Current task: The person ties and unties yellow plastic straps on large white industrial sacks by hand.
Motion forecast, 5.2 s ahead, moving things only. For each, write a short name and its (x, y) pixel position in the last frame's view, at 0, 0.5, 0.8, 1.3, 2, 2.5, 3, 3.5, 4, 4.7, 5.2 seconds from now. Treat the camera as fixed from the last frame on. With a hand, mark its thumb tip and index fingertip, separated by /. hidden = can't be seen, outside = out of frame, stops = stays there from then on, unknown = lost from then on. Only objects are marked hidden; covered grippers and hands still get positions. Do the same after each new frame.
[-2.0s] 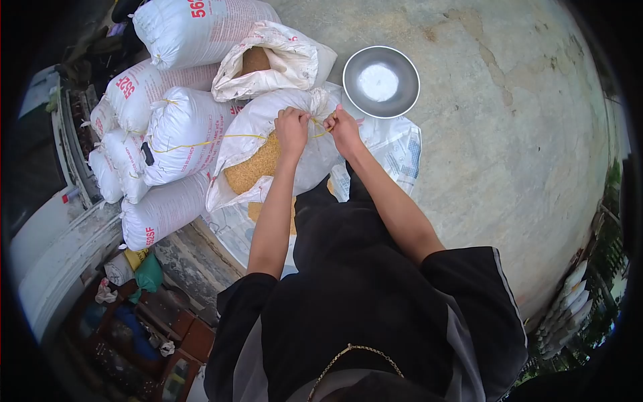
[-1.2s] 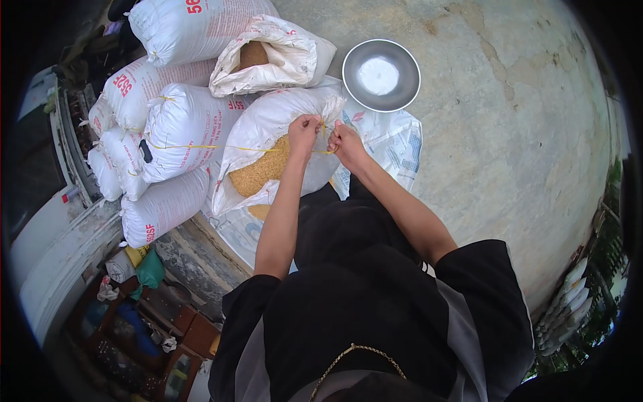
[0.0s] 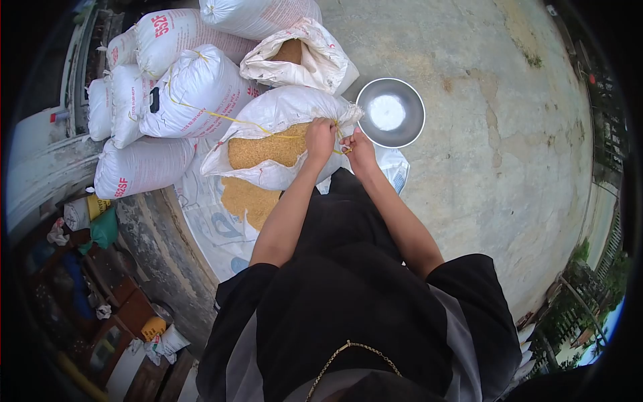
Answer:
yellow plastic strap: (271, 133) (264, 133) (262, 105) (242, 105) (218, 148) (329, 233) (270, 136) (468, 255) (396, 214) (328, 200) (331, 181)
long metal sack needle: hidden hidden hidden hidden (236, 105) (378, 163) (377, 162) (567, 351) (487, 190) hidden hidden
left hand: (334, 129)/(333, 126) (331, 126)/(330, 127) (245, 107)/(247, 114) (184, 92)/(191, 97) (220, 149)/(236, 154) (299, 180)/(306, 172) (192, 134)/(218, 123) (316, 158)/(307, 156) (319, 160)/(315, 156) (310, 136)/(309, 131) (322, 140)/(324, 122)
right hand: (358, 128)/(352, 138) (355, 128)/(351, 140) (362, 125)/(358, 132) (368, 138)/(374, 140) (221, 147)/(217, 144) (366, 162)/(350, 159) (388, 152)/(365, 159) (563, 347)/(562, 335) (467, 191)/(454, 215) (324, 139)/(335, 151) (334, 140)/(338, 146)

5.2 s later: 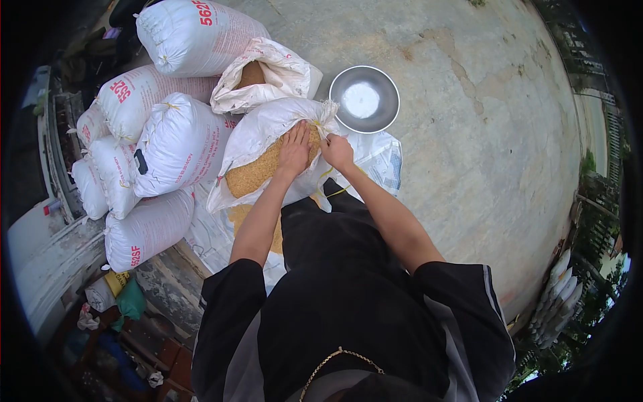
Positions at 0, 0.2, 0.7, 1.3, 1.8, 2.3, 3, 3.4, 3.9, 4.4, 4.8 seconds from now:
open white sack of yellow grain: (271, 151) (270, 145) (269, 157) (277, 149) (281, 154) (284, 155) (283, 154) (283, 154) (279, 151) stops
yellow plastic strap: (333, 181) (325, 169) (356, 129) (349, 126) (344, 180) (403, 171) (345, 179) (334, 181) (335, 181) (332, 181) (338, 178)
long metal sack needle: hidden hidden hidden hidden (353, 112) (453, 117) (332, 143) (325, 145) (321, 146) stops
left hand: (311, 146)/(307, 128) (310, 136)/(305, 118) (306, 157)/(302, 136) (312, 146)/(310, 130) (288, 161)/(290, 153) (319, 151)/(311, 149) (312, 148)/(307, 145) (322, 151)/(315, 148) (293, 125)/(297, 132) (291, 127)/(293, 129) (292, 132)/(301, 137)
right hand: (323, 142)/(328, 146) (320, 132)/(326, 136) (300, 128)/(309, 123) (313, 133)/(314, 130) (363, 124)/(364, 121) (453, 138)/(454, 136) (344, 152)/(342, 151) (330, 147)/(328, 147) (326, 145)/(322, 147) (329, 149)/(325, 149) (325, 144)/(321, 145)

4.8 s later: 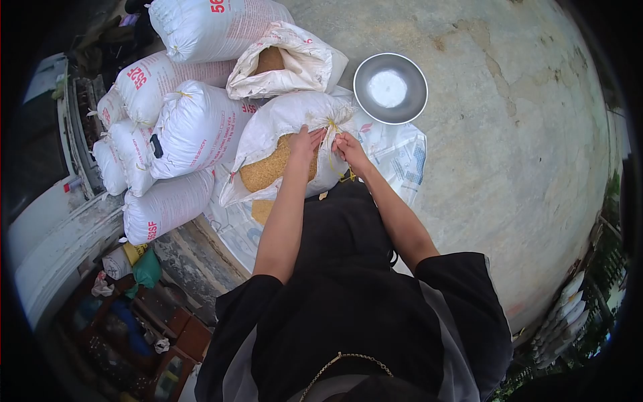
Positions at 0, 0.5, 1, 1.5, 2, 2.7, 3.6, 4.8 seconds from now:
open white sack of yellow grain: (286, 144) (289, 144) (289, 146) (288, 147) (281, 151) (269, 167) (269, 167) (288, 157)
yellow plastic strap: (349, 176) (347, 178) (344, 176) (343, 176) (347, 173) (259, 118) (175, 220) (215, 136)
long metal sack needle: (332, 139) (334, 135) (336, 139) (336, 142) hidden hidden (103, 200) hidden
left hand: (305, 124)/(315, 129) (307, 125)/(318, 127) (308, 123)/(320, 127) (309, 123)/(319, 127) (309, 122)/(318, 125) (270, 122)/(245, 129) (117, 209)/(137, 185) (141, 136)/(150, 128)
right hand: (337, 139)/(333, 140) (337, 137)/(336, 139) (341, 140)/(344, 144) (340, 142)/(342, 147) (314, 109)/(324, 107) (195, 72)/(206, 64) (74, 183)/(88, 184) (329, 137)/(330, 135)

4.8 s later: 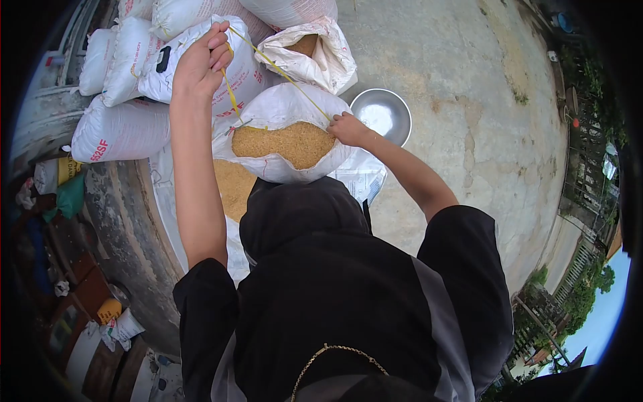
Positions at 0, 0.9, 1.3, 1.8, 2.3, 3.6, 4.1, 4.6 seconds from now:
yellow plastic strap: (284, 75) (307, 81) (280, 71) (296, 89) (385, 174) (346, 116) (355, 105) (361, 105)
long metal sack needle: hidden (252, 14) (260, 45) (267, 73) (450, 134) (330, 154) (322, 145) (322, 150)
left hand: (214, 24)/(228, 24) (255, 26)/(275, 33) (220, 41)/(234, 45) (264, 99)/(277, 104) (380, 169)/(376, 151) (327, 146)/(322, 143) (306, 107)/(307, 115) (306, 115)/(314, 119)
right hand: (336, 135)/(336, 135) (334, 131)/(334, 126) (334, 132)/(337, 129) (331, 115)/(328, 107) (435, 153)/(422, 156) (340, 157)/(336, 157) (327, 150)/(322, 149) (326, 151)/(322, 152)

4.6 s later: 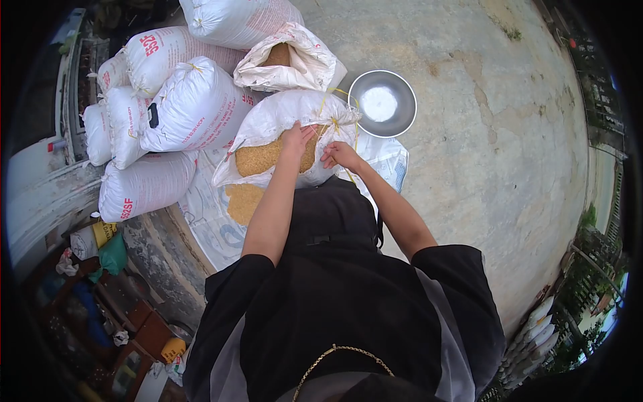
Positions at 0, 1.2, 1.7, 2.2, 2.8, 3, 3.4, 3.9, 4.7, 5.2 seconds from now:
yellow plastic strap: (344, 93) (343, 94) (346, 95) (343, 93) (331, 90) (345, 135) (327, 149) (332, 151) (316, 146) (294, 108)
long metal sack needle: (321, 150) (321, 147) (321, 146) (322, 145) hidden hidden hidden hidden (273, 68) (241, 74)
left hand: (295, 121)/(305, 123) (295, 118)/(303, 122) (298, 119)/(306, 122) (297, 120)/(304, 123) (299, 121)/(308, 123) (300, 122)/(309, 124) (301, 120)/(307, 123) (302, 120)/(308, 122) (304, 103)/(300, 102) (256, 78)/(259, 78)
right hand: (326, 149)/(322, 151) (326, 151)/(323, 154) (324, 147)/(323, 153) (324, 147)/(325, 153) (314, 120)/(327, 122) (301, 115)/(310, 111) (293, 90)/(303, 91) (306, 113)/(315, 114) (284, 82)/(289, 81) (343, 113)/(350, 114)

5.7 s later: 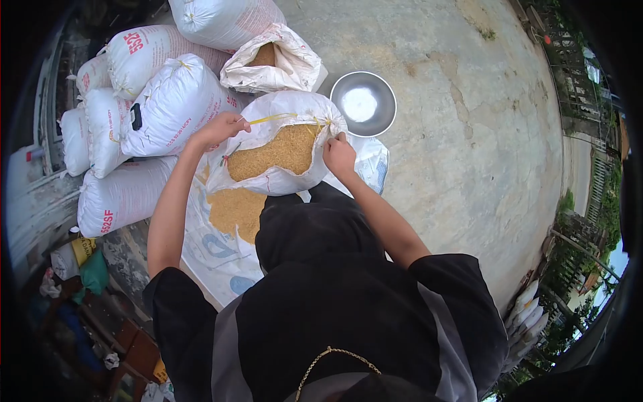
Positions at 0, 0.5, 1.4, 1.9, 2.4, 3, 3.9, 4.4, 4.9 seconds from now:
open white sack of yellow grain: (279, 144) (281, 140) (278, 137) (275, 150) (257, 141) (251, 124) (266, 144) (256, 140) (262, 149)
yellow plastic strap: (273, 118) (271, 123) (243, 106) (234, 118) (223, 109) (247, 143) (230, 119) (261, 173) (278, 162)
long metal sack needle: hidden hidden (200, 100) (219, 140) (193, 133) (223, 159) (241, 162) (253, 163) (300, 187)
left hand: (249, 128)/(246, 134) (247, 133)/(248, 146) (214, 118)/(226, 124) (189, 125)/(198, 122) (171, 114)/(181, 117) (232, 175)/(243, 180) (188, 116)/(200, 113) (253, 192)/(265, 196) (309, 191)/(311, 200)
right hand: (327, 143)/(330, 147) (315, 126)/(321, 127) (273, 85)/(279, 83) (252, 104)/(257, 100) (255, 101)/(257, 95) (295, 118)/(290, 99) (303, 141)/(299, 139) (303, 128)/(301, 122) (306, 187)/(296, 187)

